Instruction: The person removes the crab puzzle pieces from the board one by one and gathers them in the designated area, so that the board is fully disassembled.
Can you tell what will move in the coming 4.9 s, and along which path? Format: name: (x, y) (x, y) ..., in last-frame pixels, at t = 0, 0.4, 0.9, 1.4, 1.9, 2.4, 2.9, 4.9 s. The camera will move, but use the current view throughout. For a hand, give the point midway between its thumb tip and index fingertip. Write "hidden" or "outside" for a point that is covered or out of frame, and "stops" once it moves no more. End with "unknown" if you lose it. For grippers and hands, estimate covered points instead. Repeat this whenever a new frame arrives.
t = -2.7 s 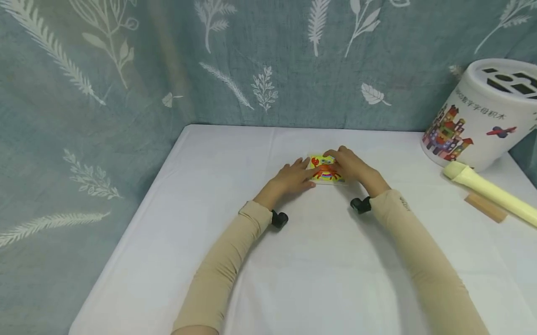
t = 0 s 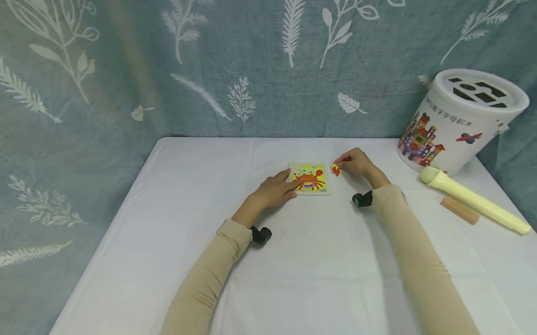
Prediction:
puzzle piece with crab eyes: (307, 171) (307, 171) (305, 173) (306, 169) (308, 168) (352, 169) stops
puzzle piece with red crab claw: (319, 172) (319, 172) (319, 172) (319, 172) (319, 172) (319, 172) (319, 172) (360, 163)
right hand: (325, 164) (308, 166) (294, 171) (292, 171) (300, 163) (341, 163) (331, 164) (340, 164)

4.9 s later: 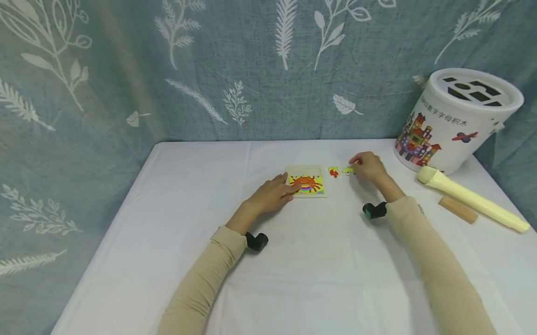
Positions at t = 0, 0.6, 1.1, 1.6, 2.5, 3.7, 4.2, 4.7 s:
puzzle piece with red crab claw: (357, 164) (367, 172) stops
puzzle piece with crab's orange side: (294, 181) (295, 182) (299, 176) (338, 179) hidden hidden (338, 185) (338, 185)
puzzle piece with orange crab body: (305, 181) (305, 181) (305, 181) (305, 181) (305, 180) (303, 181) (313, 175) (355, 184)
right hand: (337, 166) (287, 180) (293, 173) (331, 175) (291, 179) (289, 176) (301, 169) (343, 175)

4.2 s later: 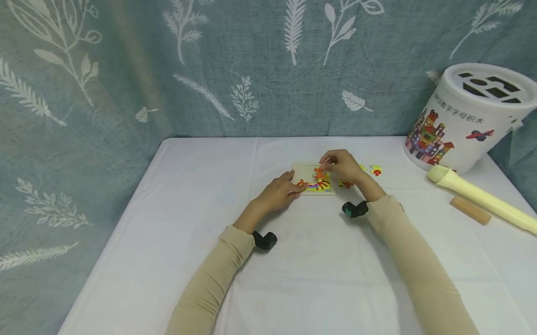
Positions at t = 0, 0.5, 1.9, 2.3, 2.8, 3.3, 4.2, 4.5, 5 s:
puzzle piece with orange crab body: (321, 173) (363, 183) hidden hidden (363, 183) stops
puzzle piece with crab's orange side: (325, 180) (325, 180) (321, 179) (323, 176) (370, 175) (382, 182) stops
puzzle piece with red crab legs: (302, 185) (302, 185) (302, 185) (302, 185) (302, 185) (302, 185) (301, 186) (302, 185) (346, 190)
right hand: (308, 166) (351, 173) (309, 177) (312, 173) (360, 167) (362, 170) (291, 184) (293, 181) (339, 187)

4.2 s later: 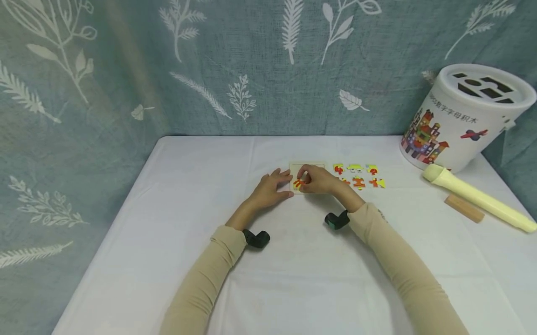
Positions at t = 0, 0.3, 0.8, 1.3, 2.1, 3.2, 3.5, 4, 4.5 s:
puzzle piece with red crab legs: (299, 185) (299, 184) (343, 189) (345, 197) stops
puzzle piece with striped crab belly: (309, 185) (309, 185) (309, 185) (309, 185) (309, 186) (363, 199) (363, 199) hidden hidden
right hand: (288, 183) (291, 180) (336, 186) (330, 182) (296, 186) (353, 191) (332, 185) (305, 187) (310, 179)

